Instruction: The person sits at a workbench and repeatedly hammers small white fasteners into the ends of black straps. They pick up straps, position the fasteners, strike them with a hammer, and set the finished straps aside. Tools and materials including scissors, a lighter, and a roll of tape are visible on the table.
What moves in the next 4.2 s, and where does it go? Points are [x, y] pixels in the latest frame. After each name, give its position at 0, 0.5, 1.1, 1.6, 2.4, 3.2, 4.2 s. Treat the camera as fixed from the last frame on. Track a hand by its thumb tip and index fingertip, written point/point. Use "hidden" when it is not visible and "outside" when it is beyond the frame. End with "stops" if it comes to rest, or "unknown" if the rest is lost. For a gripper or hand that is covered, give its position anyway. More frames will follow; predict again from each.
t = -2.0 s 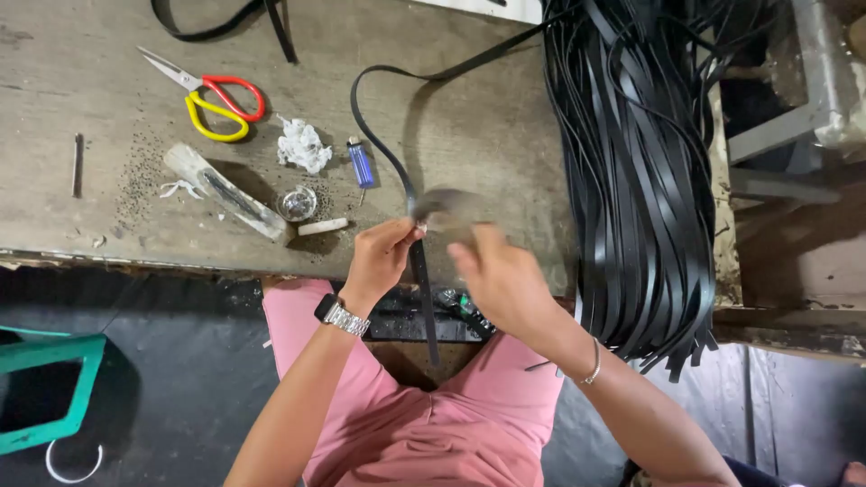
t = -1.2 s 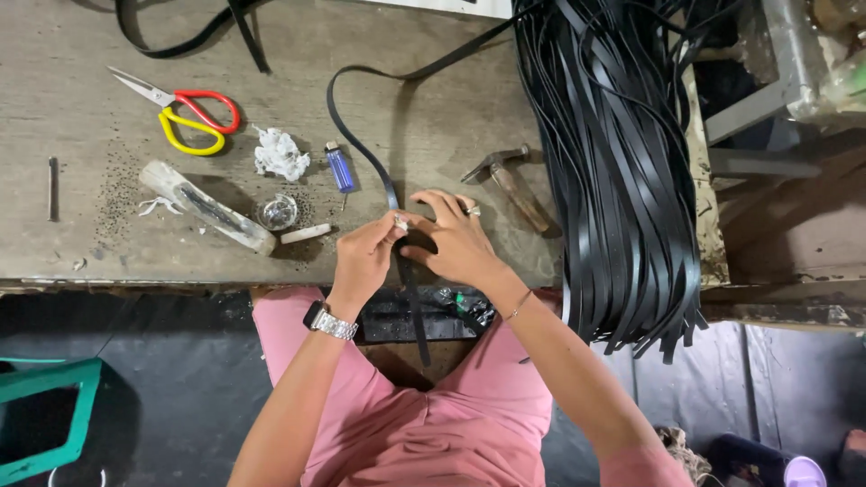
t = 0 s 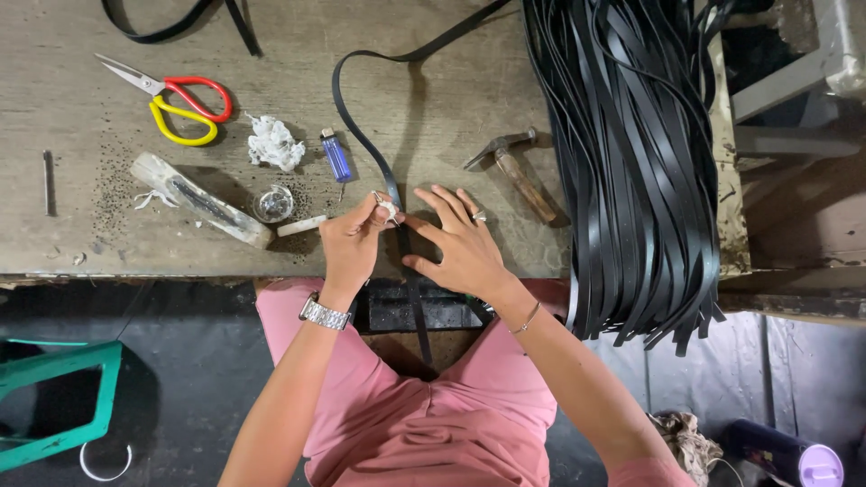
wooden-handled hammer: [518, 176] [511, 168] [465, 216] [490, 176] [499, 172] [499, 172] [442, 199]
metal punch with white wrapping: [387, 208] [400, 217] [402, 220] [403, 217] [386, 205] [398, 214] [404, 215]
left hand: [379, 207]/[382, 197] [400, 220]/[408, 210] [399, 221]/[404, 210] [401, 223]/[404, 205] [377, 203]/[379, 189] [400, 214]/[403, 200] [398, 223]/[403, 204]
right hand: [401, 262]/[401, 218] [511, 184]/[530, 170] [478, 244]/[484, 221] [493, 191]/[510, 170] [400, 257]/[402, 218] [470, 199]/[486, 175] [440, 230]/[462, 211]

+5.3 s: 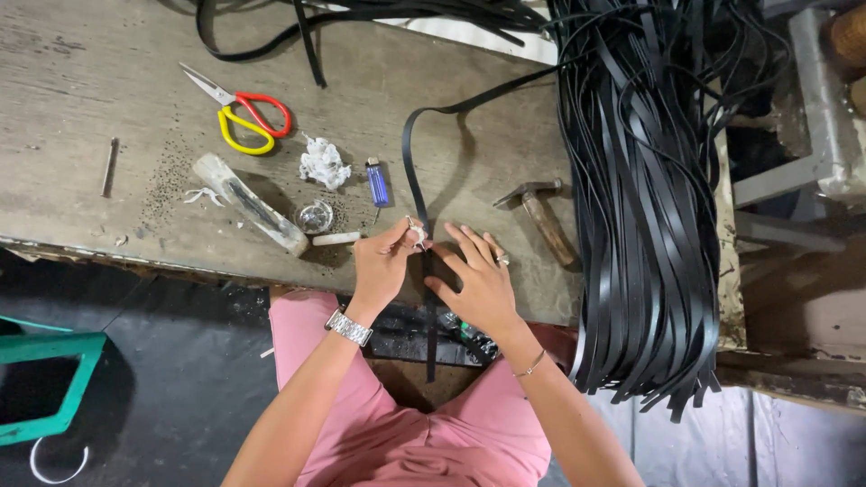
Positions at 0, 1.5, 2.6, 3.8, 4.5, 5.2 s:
wooden-handled hammer: [541, 219] [503, 229] [542, 222] [542, 222] [502, 226] [512, 211]
metal punch with white wrapping: [418, 235] [434, 244] [410, 228] [420, 236] [430, 241] [432, 238]
left hand: [414, 231]/[417, 219] [430, 248]/[434, 234] [402, 217]/[416, 224] [418, 233]/[422, 222] [428, 246]/[430, 229] [428, 246]/[430, 226]
right hand: [422, 280]/[432, 247] [506, 261]/[513, 247] [422, 274]/[432, 246] [420, 287]/[430, 247] [504, 251]/[514, 247] [514, 244]/[526, 235]

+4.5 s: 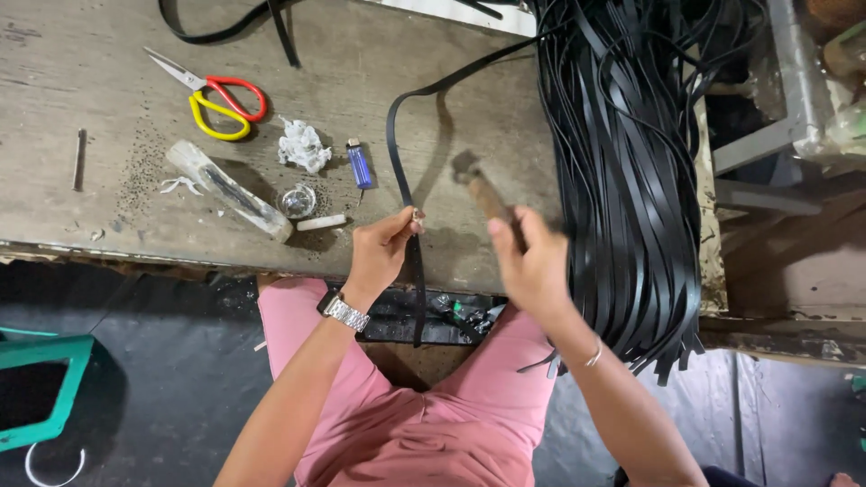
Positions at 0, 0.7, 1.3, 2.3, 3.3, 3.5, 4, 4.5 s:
wooden-handled hammer: [487, 199] [496, 184] [524, 202] [524, 202] [483, 214] [456, 217] [516, 197] [516, 197]
metal punch with white wrapping: [417, 219] [419, 216] [410, 214] [399, 213] [416, 222] [417, 226] [414, 219] [367, 233]
left hand: [415, 224]/[416, 207] [415, 224]/[415, 204] [411, 215]/[408, 199] [398, 208]/[402, 197] [413, 228]/[413, 211] [412, 230]/[414, 211] [414, 224]/[416, 206] [356, 228]/[347, 211]
right hand: [490, 225]/[500, 220] [499, 217]/[512, 208] [412, 245]/[419, 218] [412, 261]/[415, 233] [480, 245]/[484, 231] [459, 240]/[472, 244] [473, 219]/[481, 190] [413, 251]/[422, 221]

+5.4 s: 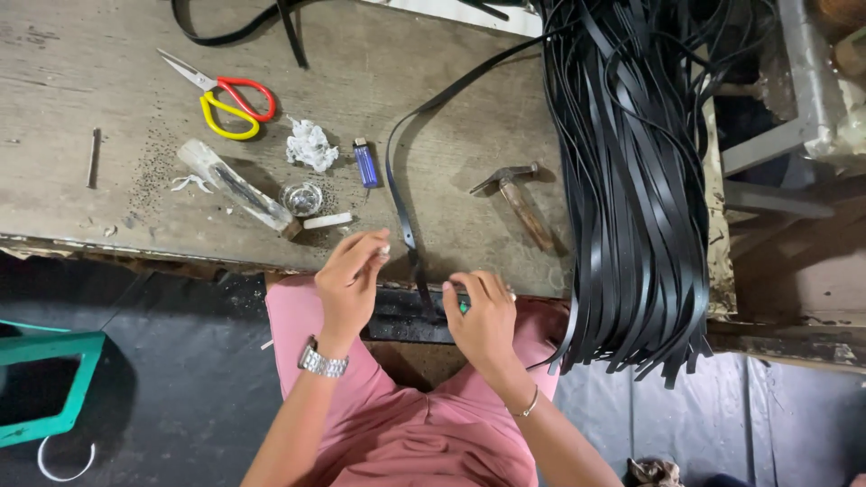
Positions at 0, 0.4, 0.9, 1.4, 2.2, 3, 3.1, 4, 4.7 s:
long black strap: [391, 137] [395, 132] [413, 142] [436, 150] [424, 156] [424, 123] [407, 109] outside hidden
metal punch with white wrapping: [383, 249] [391, 238] [388, 231] [388, 231] [388, 231] [388, 231] [388, 231] [388, 231] [384, 242]
left hand: [386, 250]/[391, 243] [391, 273]/[407, 273] [448, 266]/[444, 253] [455, 249]/[465, 237] [458, 226]/[475, 211] [506, 167]/[512, 157] [497, 163]/[510, 154] outside [275, 255]/[285, 231]
right hand: [449, 284]/[452, 280] [439, 298]/[440, 293] [479, 307]/[472, 289] [477, 316]/[491, 300] [515, 282]/[503, 297] [513, 220]/[527, 153] [559, 189]/[523, 166] outside [397, 263]/[412, 259]

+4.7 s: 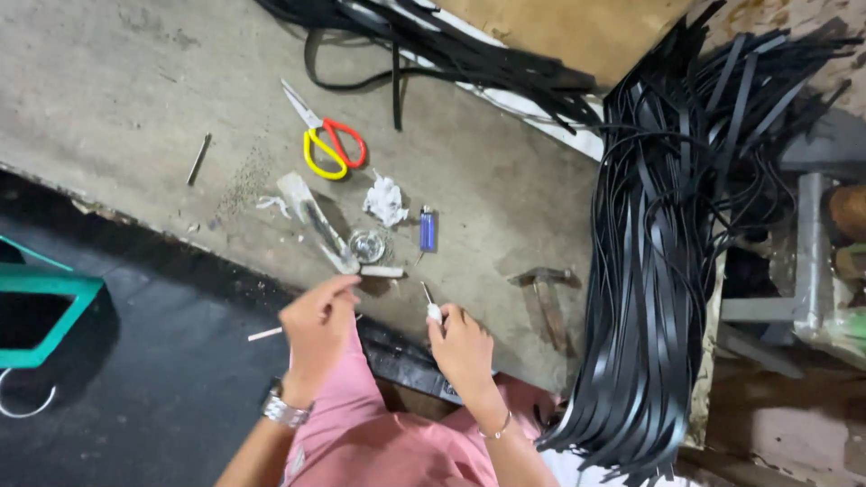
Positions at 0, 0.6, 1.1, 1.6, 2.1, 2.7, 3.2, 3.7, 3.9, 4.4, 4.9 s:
metal punch with white wrapping: [432, 307] [440, 334] [451, 339] [444, 326] [440, 336] [401, 324] [384, 328] [356, 313] [351, 311] [372, 323] [379, 323]
left hand: [342, 297]/[360, 281] [432, 335]/[440, 320] [442, 333]/[451, 330] [415, 326]/[420, 313] [410, 335]/[418, 331] [387, 318]/[392, 304] [378, 314]/[363, 280] [365, 309]/[374, 315] [359, 314]/[370, 311] [384, 333]/[381, 309] [382, 333]/[386, 310]
right hand: [430, 321]/[442, 320] [437, 345]/[431, 322] [434, 337]/[430, 322] [436, 337]/[447, 320] [434, 350]/[440, 339] [407, 341]/[405, 325] [394, 338]/[398, 320] [439, 306]/[438, 296] [440, 299]/[443, 283] [423, 282]/[425, 272] [433, 266]/[432, 264]

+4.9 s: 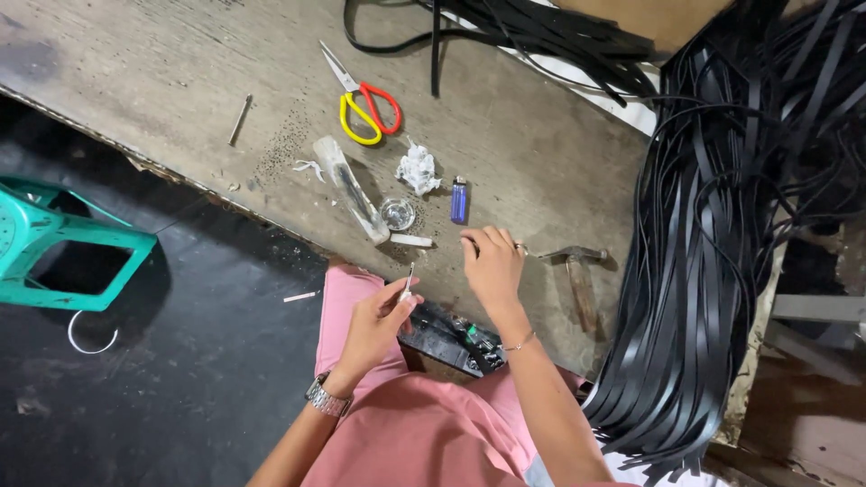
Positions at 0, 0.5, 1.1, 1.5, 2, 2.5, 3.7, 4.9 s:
metal punch with white wrapping: [407, 291] [421, 290] [449, 303] [453, 306] [454, 313] [453, 320] [458, 321] [436, 309]
small thin nail: [460, 237] [468, 263] [479, 304] [478, 309] [475, 320] [470, 321] [474, 324] [493, 276]
left hand: [410, 302]/[415, 280] [414, 305]/[430, 288] [440, 302]/[444, 311] [444, 302]/[450, 311] [446, 311]/[447, 320] [445, 318]/[444, 325] [453, 320]/[457, 323] [436, 301]/[442, 301]
right hand: [464, 240]/[463, 238] [470, 243]/[476, 248] [484, 307]/[483, 295] [484, 310]/[487, 305] [484, 319]/[489, 310] [482, 323]/[485, 319] [479, 325]/[493, 326] [501, 281]/[500, 281]

